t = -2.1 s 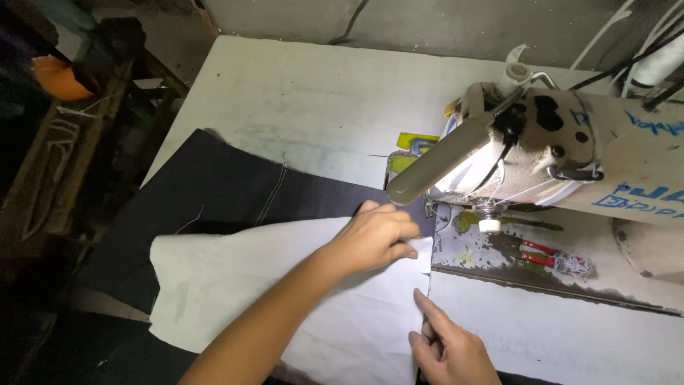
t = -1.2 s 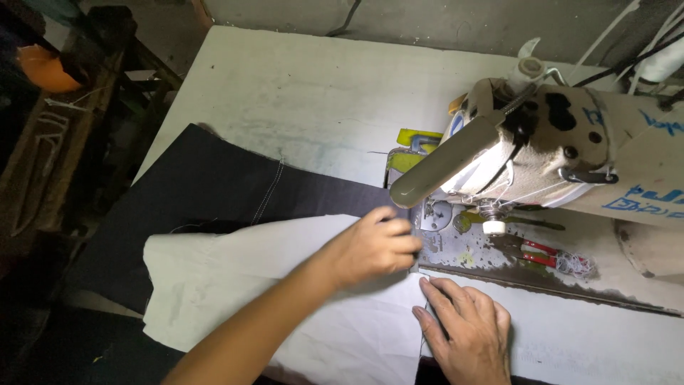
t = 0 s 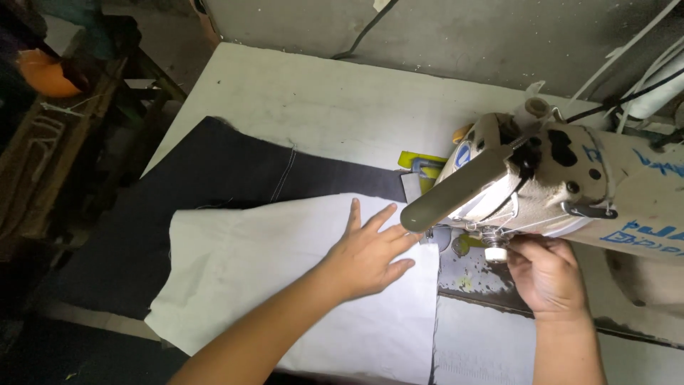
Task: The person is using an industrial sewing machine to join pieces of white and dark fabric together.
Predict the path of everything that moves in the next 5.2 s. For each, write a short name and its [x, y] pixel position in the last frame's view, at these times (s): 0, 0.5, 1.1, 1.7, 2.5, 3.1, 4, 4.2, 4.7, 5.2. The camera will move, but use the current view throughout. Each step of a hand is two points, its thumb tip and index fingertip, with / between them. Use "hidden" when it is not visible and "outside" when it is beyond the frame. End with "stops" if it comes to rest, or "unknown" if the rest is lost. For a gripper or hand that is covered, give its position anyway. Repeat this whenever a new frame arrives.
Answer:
dark denim fabric panel: [198, 190] [203, 181] [204, 178] [207, 180] [165, 239] [149, 239] [153, 247] [157, 245] [157, 245] [163, 242]
white fabric piece: [299, 280] [301, 270] [302, 266] [303, 263] [314, 281] [309, 278] [308, 246] stops
red-handled thread snips: [542, 280] [542, 280] [542, 280] [542, 280] [542, 280] [542, 280] [530, 279] [517, 293] [440, 363] [472, 304]
left hand: [412, 263]/[419, 235] [411, 248]/[422, 226] [410, 247]/[422, 225] [412, 240]/[424, 215] outside [232, 267]/[235, 248] outside/[431, 324] [399, 338]/[402, 343] [372, 321]/[396, 307] [444, 365]/[422, 344]
right hand: [509, 242]/[516, 233] [465, 256]/[438, 247] [460, 255]/[436, 247] [468, 245]/[435, 235] [468, 341]/[445, 329] [450, 359]/[418, 351] [529, 291]/[524, 268] [526, 299]/[518, 288] [432, 359]/[429, 328] [463, 320]/[469, 300]

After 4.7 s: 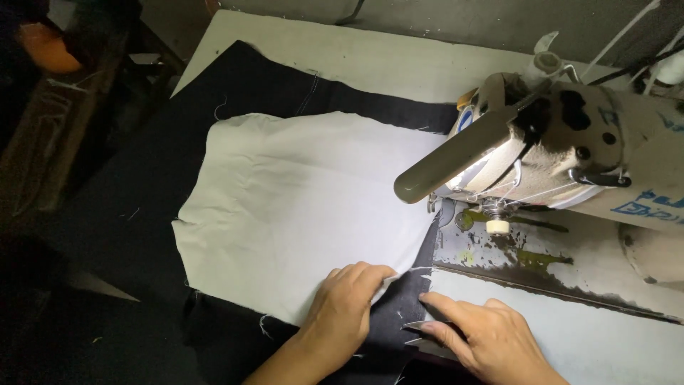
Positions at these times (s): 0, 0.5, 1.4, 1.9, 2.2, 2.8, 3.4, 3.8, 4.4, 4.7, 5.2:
dark denim fabric panel: [150, 214] [153, 211] [144, 213] [142, 216] [142, 213] [147, 209] [163, 207] [177, 214] [206, 217] [171, 235] [115, 250]
white fabric piece: [305, 212] [306, 215] [306, 214] [304, 214] [304, 215] [307, 215] [314, 181] [323, 163] [331, 130] [305, 155] [295, 214]
red-handled thread snips: [433, 334] [468, 277] [443, 274] [431, 274] [486, 278] [543, 293] [543, 293] [528, 288] [508, 281] [490, 277] [459, 250]
left hand: [366, 292]/[391, 279] [438, 336]/[416, 315] [405, 299]/[405, 317] [400, 297]/[402, 316] [400, 305]/[409, 315] [381, 286]/[409, 273] [394, 241]/[420, 228] [397, 219]/[423, 213] [397, 173]/[402, 150] [364, 189]/[357, 161] [318, 310]/[328, 257]
right hand: [427, 330]/[425, 300] [461, 293]/[467, 274] [443, 285]/[465, 292] [429, 277]/[453, 292] [466, 281]/[466, 265] [469, 297]/[427, 271] [491, 255]/[440, 224] [493, 236]/[445, 205] [511, 301]/[504, 267] [504, 280]/[500, 271] [460, 252]/[472, 254]

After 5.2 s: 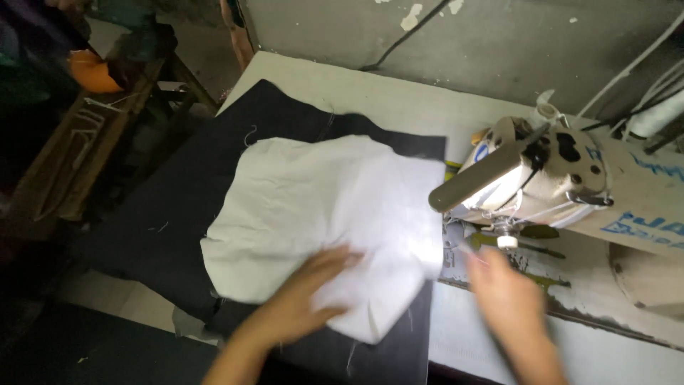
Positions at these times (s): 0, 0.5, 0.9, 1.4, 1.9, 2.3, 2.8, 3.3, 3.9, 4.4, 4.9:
dark denim fabric panel: [182, 241] [164, 241] [160, 208] [264, 197] [387, 209] [375, 204] [368, 203] [373, 200] [370, 192] stops
white fabric piece: [326, 225] [316, 237] [317, 249] [260, 294] [226, 252] [213, 230] [222, 234] [228, 235] stops
red-handled thread snips: [476, 255] hidden hidden hidden [577, 303] [577, 303] [568, 306] [448, 265] [441, 250] [433, 257] [447, 247]
left hand: [350, 306]/[360, 259] [254, 361]/[236, 337] [141, 319]/[159, 323] [139, 180]/[131, 151] [345, 150]/[363, 121] [368, 179]/[365, 157] [428, 254]/[422, 204] [430, 285]/[426, 226] [431, 280]/[426, 221] [429, 281]/[425, 222] [430, 271]/[425, 215]
right hand: [472, 264]/[481, 268] [377, 257]/[366, 225] [333, 230]/[347, 219] [348, 272]/[357, 247] [422, 329]/[432, 288] [402, 309]/[401, 269] [565, 316]/[572, 297] [441, 271]/[459, 269] [439, 262]/[454, 257] [435, 260]/[449, 265] [443, 251]/[458, 256]

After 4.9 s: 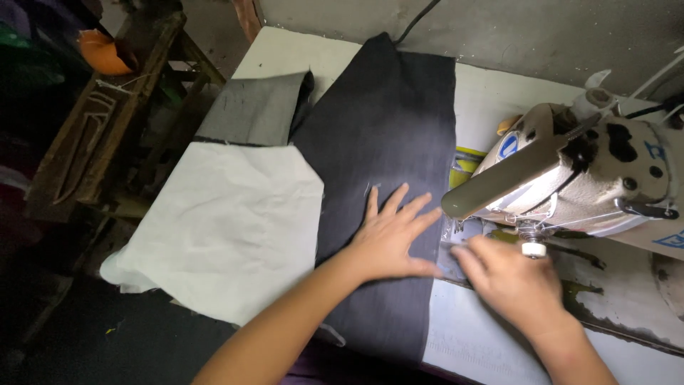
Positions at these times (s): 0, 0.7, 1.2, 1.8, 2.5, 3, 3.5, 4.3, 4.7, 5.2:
dark denim fabric panel: [379, 182] [398, 221] [388, 218] [395, 215] [407, 225] [393, 116] stops
white fabric piece: [227, 225] [242, 227] [239, 223] [239, 228] [254, 210] [159, 220] stops
white fabric piece: hidden hidden hidden hidden hidden outside outside outside [410, 309] [133, 358]
red-handled thread snips: [462, 248] [482, 327] [449, 325] [598, 318] stops
left hand: [441, 276]/[439, 212] [450, 350]/[442, 269] [444, 356]/[440, 268] [328, 168]/[310, 143] [325, 174]/[315, 147] [355, 195]/[362, 171] [422, 262]/[439, 245] outside [184, 162]/[217, 134] outside
right hand: [458, 252]/[474, 259] [474, 333]/[497, 334] [456, 319]/[472, 332] [501, 332]/[494, 307] outside outside outside outside [612, 286]/[602, 268] outside

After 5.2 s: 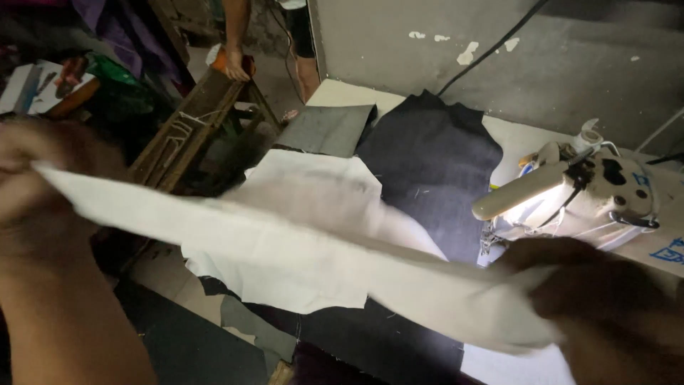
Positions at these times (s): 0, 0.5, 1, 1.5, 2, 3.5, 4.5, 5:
white fabric piece: [305, 244] [358, 239] [369, 249] [373, 249] [373, 245] [374, 237] [375, 239] [372, 245]
left hand: [81, 168]/[80, 164] [293, 158]/[300, 128] [381, 202]/[380, 199] [393, 204]/[397, 209] [409, 236]/[421, 243] [457, 308]/[459, 304] [453, 316]/[451, 312] [453, 221]/[455, 193]
right hand: [542, 290]/[522, 304] [469, 279]/[427, 237] [441, 343]/[440, 336] [445, 362]/[446, 358] [444, 354]/[444, 350] [453, 337]/[456, 334] [478, 343]/[464, 330] [462, 336]/[457, 324]

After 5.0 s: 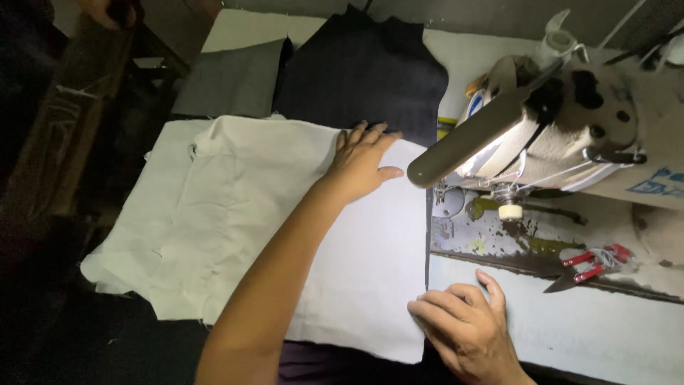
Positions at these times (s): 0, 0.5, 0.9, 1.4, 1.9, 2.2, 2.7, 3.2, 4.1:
white fabric piece: [305, 230] [303, 227] [303, 229] [300, 231] [289, 239] [288, 238] [284, 231] [283, 224] [284, 224]
red-handled thread snips: [585, 266] [585, 266] [585, 266] [585, 266] [585, 266] [539, 251] [466, 227] [445, 215] [440, 209]
left hand: [399, 176]/[398, 140] [403, 163]/[409, 159] [299, 179]/[309, 160] [332, 210]/[347, 197] [406, 238]/[408, 226] [403, 242]/[408, 234] [402, 240]/[408, 236] [378, 241]/[423, 228] [373, 240]/[404, 231]
right hand: [421, 320]/[414, 307] [418, 313]/[416, 309] [419, 313]/[416, 311] [417, 317]/[416, 315] [547, 312]/[524, 271] [566, 269]/[560, 251] [454, 233]/[469, 211] [439, 221]/[453, 208] [442, 217]/[449, 205]

